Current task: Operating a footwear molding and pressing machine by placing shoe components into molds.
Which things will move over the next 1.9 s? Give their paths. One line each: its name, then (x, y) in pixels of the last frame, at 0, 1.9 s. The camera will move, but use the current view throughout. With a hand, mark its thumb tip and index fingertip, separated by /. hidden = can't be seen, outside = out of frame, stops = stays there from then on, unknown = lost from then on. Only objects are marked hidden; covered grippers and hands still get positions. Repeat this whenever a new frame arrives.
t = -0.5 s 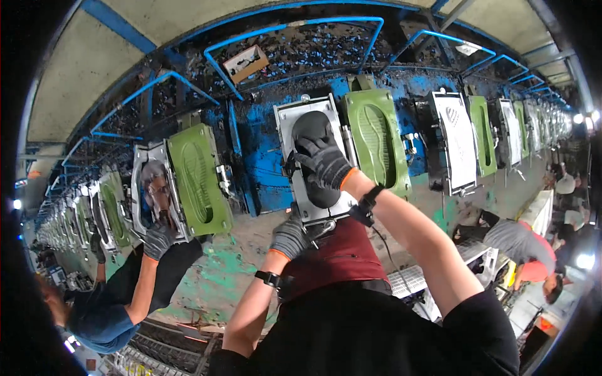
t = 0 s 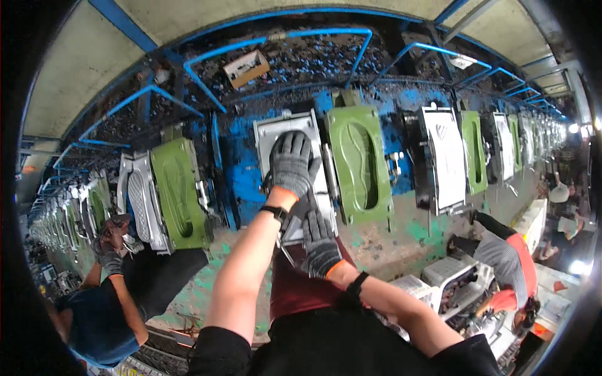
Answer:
left hand: (317, 161)/(307, 138) (261, 200)/(268, 201)
right hand: (298, 254)/(308, 219) (334, 249)/(314, 239)

